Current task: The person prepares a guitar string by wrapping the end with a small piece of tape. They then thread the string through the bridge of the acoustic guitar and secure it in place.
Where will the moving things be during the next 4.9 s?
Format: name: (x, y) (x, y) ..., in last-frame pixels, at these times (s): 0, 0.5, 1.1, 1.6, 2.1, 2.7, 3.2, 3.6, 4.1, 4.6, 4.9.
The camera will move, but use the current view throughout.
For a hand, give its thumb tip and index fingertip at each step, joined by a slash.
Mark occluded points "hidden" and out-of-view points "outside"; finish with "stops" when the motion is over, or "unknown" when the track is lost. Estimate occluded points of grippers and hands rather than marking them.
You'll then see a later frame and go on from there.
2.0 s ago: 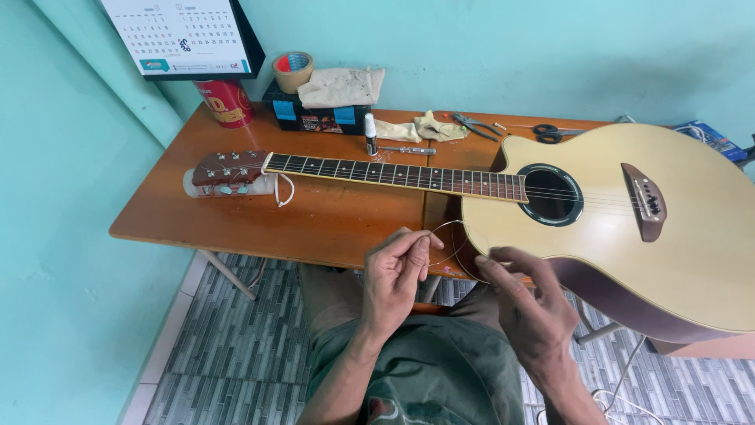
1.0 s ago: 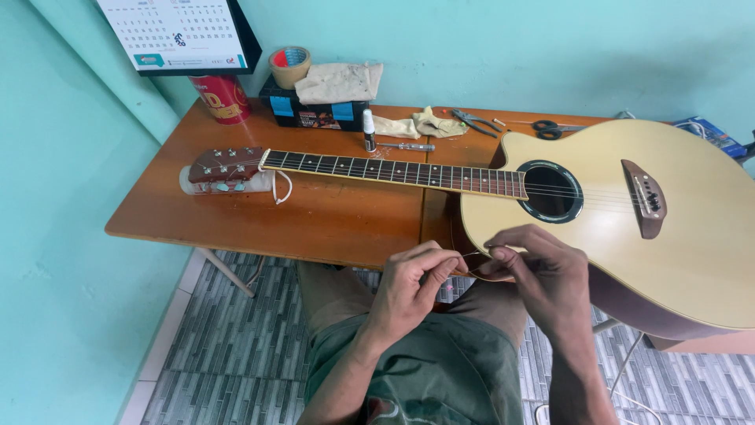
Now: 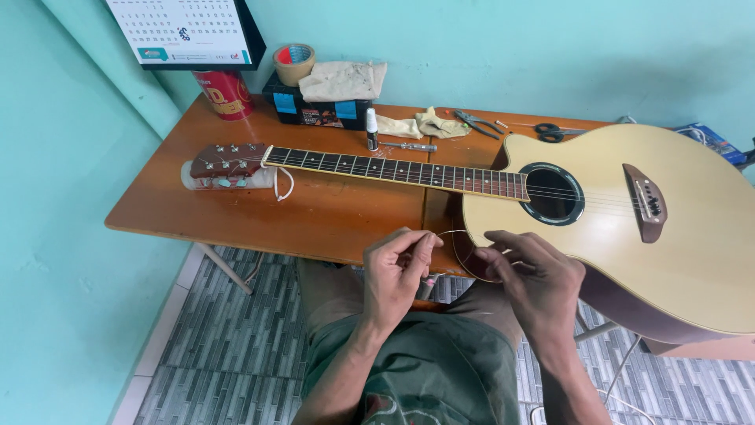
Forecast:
left hand: (429, 239)/(441, 244) (445, 250)/(455, 253) (432, 244)/(445, 249) (437, 259)/(449, 262) (448, 252)/(456, 245) (419, 241)/(435, 241) (436, 249)/(445, 246) (416, 242)/(430, 243) (415, 241)/(429, 243) (442, 251)/(456, 256) (442, 255)/(457, 262)
right hand: (479, 251)/(483, 238) (463, 267)/(466, 231) (468, 282)/(470, 270) (483, 237)/(479, 234) (450, 259)/(445, 232) (451, 289)/(442, 274) (472, 235)/(471, 233) (488, 233)/(476, 228) (488, 237)/(483, 237) (461, 256)/(478, 204) (474, 248)/(480, 242)

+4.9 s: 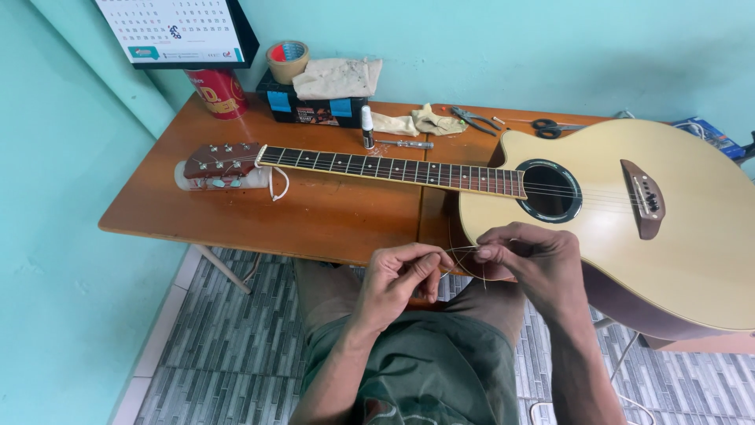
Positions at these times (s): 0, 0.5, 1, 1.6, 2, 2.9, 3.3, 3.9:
thin metal guitar string: (465, 254) (453, 241) (457, 241) (457, 246) (451, 248) (452, 248) (463, 242) (467, 244)
left hand: (438, 255)/(453, 262) (426, 245)/(432, 233) (431, 245)/(447, 243) (437, 271)/(446, 248) (415, 246)/(433, 241) (434, 251)/(450, 232) (442, 254)/(449, 245) (446, 258)/(449, 255)
right hand: (470, 248)/(476, 241) (477, 277)/(473, 273) (470, 279)/(462, 267) (466, 243)/(465, 239) (478, 246)/(488, 233) (466, 260)/(464, 234) (486, 251)/(488, 234) (491, 259)/(497, 242)

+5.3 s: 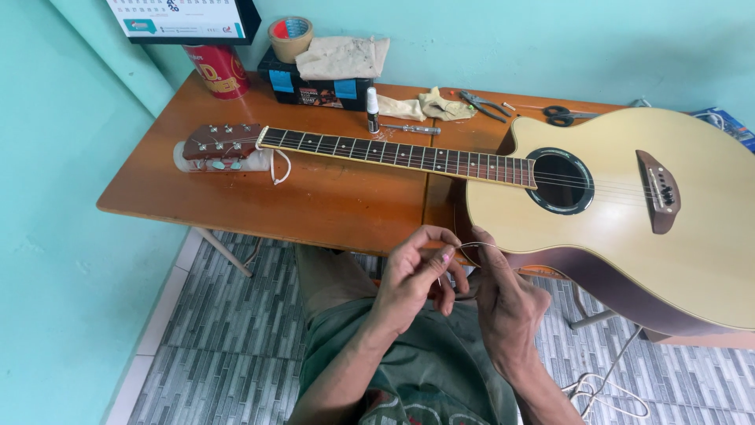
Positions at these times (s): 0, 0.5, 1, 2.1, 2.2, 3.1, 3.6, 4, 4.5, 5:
thin metal guitar string: (471, 246) (459, 242) (456, 275) (451, 234) (458, 236) (470, 247) (457, 244) (460, 249) (446, 239) (460, 242)
left hand: (454, 252)/(460, 249) (439, 263)/(435, 251) (457, 268)/(475, 244) (428, 231)/(444, 243) (436, 237)/(452, 246) (450, 257)/(465, 262) (444, 251)/(461, 235) (442, 253)/(455, 222) (423, 237)/(422, 250) (442, 256)/(456, 229)
right hand: (486, 258)/(483, 233) (456, 277)/(465, 233) (459, 280)/(454, 234) (477, 259)/(473, 257) (456, 263)/(451, 255) (470, 259)/(474, 232) (471, 271)/(472, 269) (469, 242)/(466, 236) (479, 247)/(474, 242) (470, 242)/(476, 230)

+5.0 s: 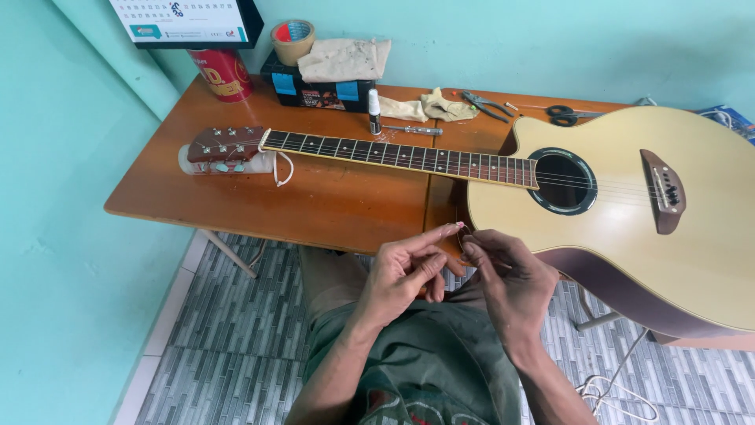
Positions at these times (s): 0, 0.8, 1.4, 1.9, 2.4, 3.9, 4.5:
thin metal guitar string: (460, 242) (454, 253) (477, 239) (446, 224) (447, 225) (449, 233) (458, 228)
left hand: (442, 257)/(457, 229) (446, 267)/(460, 235) (410, 231)/(416, 202) (415, 219)/(449, 188) (422, 225)/(425, 226) (420, 222)/(428, 205) (448, 244)/(464, 230)
right hand: (471, 242)/(476, 230) (460, 253)/(467, 233) (627, 231)/(609, 192) (447, 230)/(442, 225) (467, 220)/(472, 211) (493, 250)/(468, 255) (471, 229)/(493, 214)

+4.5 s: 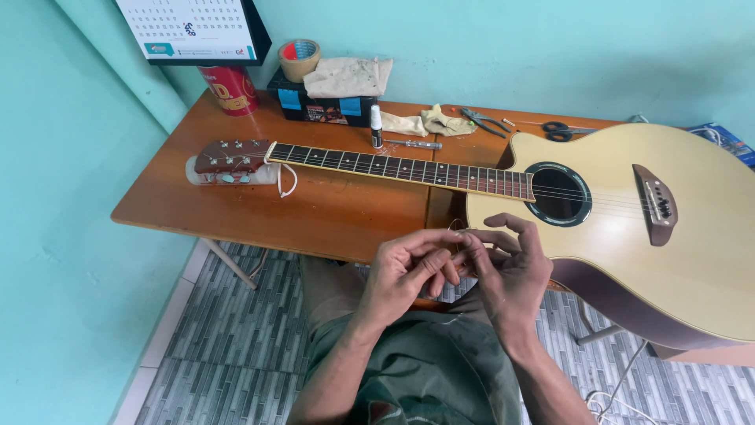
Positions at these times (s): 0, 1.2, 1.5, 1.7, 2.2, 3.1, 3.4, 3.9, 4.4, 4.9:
thin metal guitar string: (458, 236) (457, 231) (446, 241) (444, 234) (450, 236) (454, 239) (454, 249) (455, 252) (463, 263) (464, 269)
left hand: (448, 251)/(463, 237) (445, 259)/(450, 261) (421, 231)/(442, 234) (416, 230)/(440, 237) (422, 237)/(444, 231) (426, 242)/(445, 223) (444, 254)/(460, 239) (451, 276)/(469, 291) (437, 252)/(449, 253) (447, 253)/(459, 252)
right hand: (469, 237)/(490, 223) (479, 226)/(472, 218) (446, 261)/(439, 254) (453, 254)/(447, 247) (455, 256)/(452, 239) (466, 272)/(461, 251) (472, 245)/(493, 206) (455, 264)/(462, 222) (510, 247)/(501, 256) (483, 281)/(475, 236)

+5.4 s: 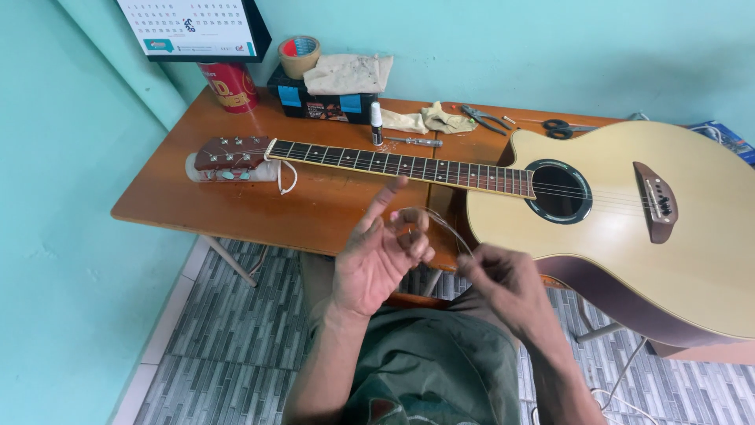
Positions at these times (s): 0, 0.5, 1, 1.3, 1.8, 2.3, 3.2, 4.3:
thin metal guitar string: (446, 227) (452, 225) (471, 250) (476, 254) (482, 258) (521, 275) (462, 253) (514, 217)
left hand: (382, 219)/(407, 179) (423, 226)/(437, 199) (452, 265)/(465, 206) (376, 257)/(421, 193) (321, 225)/(324, 166) (318, 225)/(305, 174) (434, 251)/(454, 201) (345, 220)/(341, 187)
right hand: (460, 268)/(461, 284) (468, 261)/(464, 243) (491, 222)/(510, 187) (513, 218)/(536, 174) (551, 237)/(549, 225) (601, 275)/(578, 206) (464, 256)/(450, 193) (674, 212)/(690, 182)

